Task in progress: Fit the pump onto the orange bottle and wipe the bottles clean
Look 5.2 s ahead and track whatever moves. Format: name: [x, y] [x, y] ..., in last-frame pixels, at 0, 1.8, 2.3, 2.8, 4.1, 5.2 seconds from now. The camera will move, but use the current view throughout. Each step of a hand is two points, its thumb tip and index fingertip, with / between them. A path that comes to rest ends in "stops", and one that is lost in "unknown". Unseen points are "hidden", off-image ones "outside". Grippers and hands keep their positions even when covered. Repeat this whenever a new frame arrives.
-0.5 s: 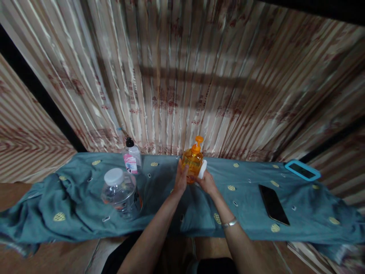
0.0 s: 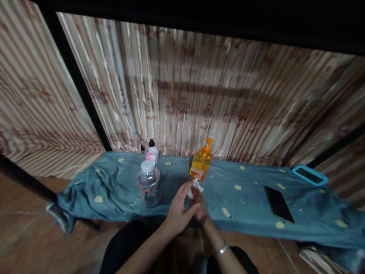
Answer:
clear plastic bottle with white cap: [149, 185] [157, 184] [157, 187] [155, 183] [138, 173] [141, 176]
white tissue: [196, 188] [164, 179] [162, 191] [160, 202] [177, 200] [188, 216]
left hand: [197, 204]/[194, 184] [152, 191]/[148, 175] [157, 193]/[149, 174] [160, 191]/[146, 172] [147, 182]/[128, 170] [187, 209]/[183, 212]

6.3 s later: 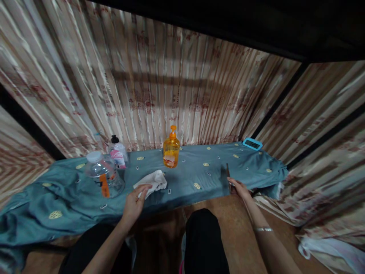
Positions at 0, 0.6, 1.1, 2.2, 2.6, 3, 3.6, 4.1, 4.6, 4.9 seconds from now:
black smartphone: [214, 186] [149, 255] outside outside outside outside [179, 273] [179, 271] outside outside
left hand: [150, 188]/[153, 188] [133, 259]/[149, 237] outside/[154, 258] [145, 273]/[168, 256] [150, 271]/[170, 259] [150, 271]/[172, 263] [154, 268]/[175, 253] [154, 264]/[174, 251] [156, 267]/[177, 254] [156, 267]/[175, 260]

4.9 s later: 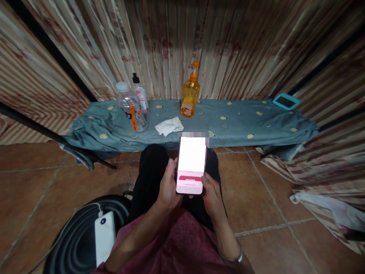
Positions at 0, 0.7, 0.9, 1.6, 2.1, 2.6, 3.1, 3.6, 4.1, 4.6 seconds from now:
black smartphone: [191, 164] [198, 170] [198, 171] stops
left hand: [176, 157]/[189, 157] [182, 162]/[193, 162] [182, 162]/[193, 163] [182, 164]/[194, 165] [182, 164]/[196, 163] [182, 165]/[196, 166] [181, 164]/[196, 168] [180, 163]/[194, 165] stops
right hand: [201, 176]/[191, 173] [217, 156]/[208, 150] [216, 156]/[207, 151] [216, 161]/[208, 152] [216, 163]/[210, 150] [217, 161]/[209, 153] [216, 162]/[210, 149] [212, 164]/[208, 150] stops

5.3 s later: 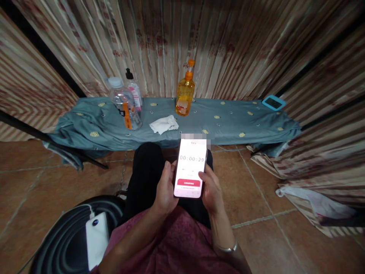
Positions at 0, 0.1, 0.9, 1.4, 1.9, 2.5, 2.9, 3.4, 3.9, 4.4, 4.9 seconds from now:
black smartphone: [190, 167] [190, 167] [189, 167] [186, 164] [181, 161] [181, 160] [182, 161] [181, 161] [187, 165] stops
left hand: [171, 158]/[185, 159] [170, 158]/[185, 158] [170, 158]/[183, 161] [165, 155]/[180, 156] [160, 154]/[175, 154] [159, 155]/[177, 153] [161, 154]/[177, 152] [160, 154]/[176, 153] [166, 156]/[180, 157] [168, 156]/[183, 157] [169, 156]/[184, 156]
right hand: [198, 172]/[193, 163] [198, 172]/[193, 162] [198, 172]/[193, 161] [196, 174]/[191, 165] [193, 180]/[185, 178] [191, 181]/[183, 178] [190, 179]/[182, 174] [195, 178]/[187, 176] [193, 169]/[189, 160] stops

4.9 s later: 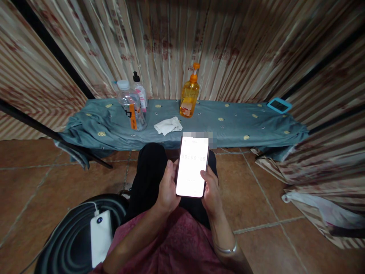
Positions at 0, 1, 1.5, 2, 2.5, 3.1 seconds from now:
right hand: [200, 170]/[194, 160] [192, 176]/[193, 161] [199, 174]/[196, 163] [209, 167]/[201, 156] [210, 165]/[202, 156] [210, 166]/[204, 154]

